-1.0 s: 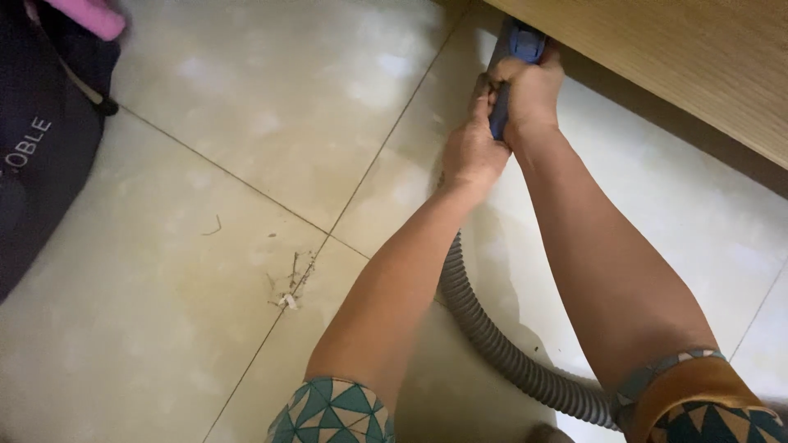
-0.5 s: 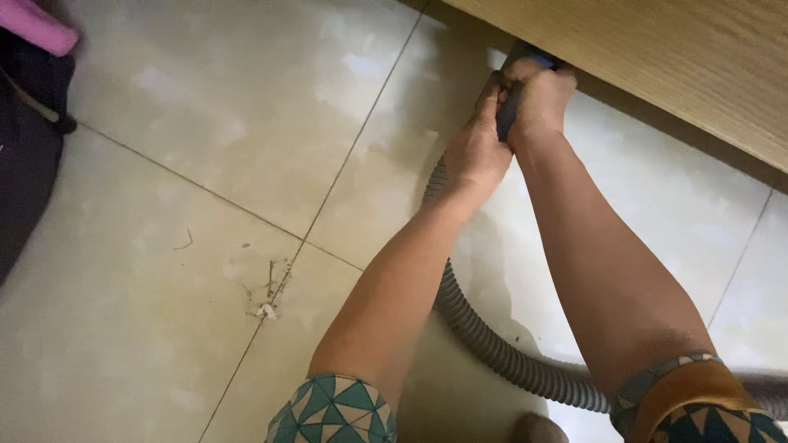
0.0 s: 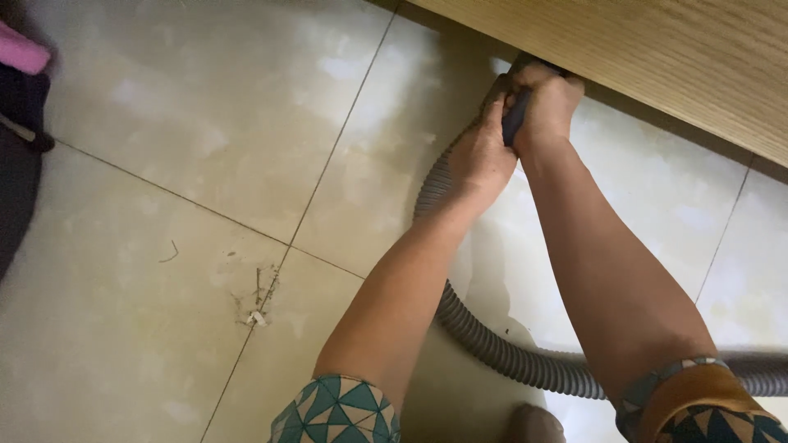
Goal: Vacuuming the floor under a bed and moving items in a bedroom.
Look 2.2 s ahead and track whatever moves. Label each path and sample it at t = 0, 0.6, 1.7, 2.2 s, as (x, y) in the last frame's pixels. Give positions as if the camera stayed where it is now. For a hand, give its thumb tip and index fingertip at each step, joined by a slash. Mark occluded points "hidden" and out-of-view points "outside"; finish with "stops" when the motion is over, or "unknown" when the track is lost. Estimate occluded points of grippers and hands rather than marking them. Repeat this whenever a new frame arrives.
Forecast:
blue vacuum cleaner handle with gray hose: (527, 86) (498, 68) (358, 102) (383, 134)
left hand: (508, 147)/(498, 82) (485, 129)/(467, 68) (403, 157)/(341, 108) (416, 194)/(363, 142)
right hand: (521, 77)/(530, 70) (487, 58)/(494, 56) (342, 115)/(343, 53) (368, 148)/(377, 86)

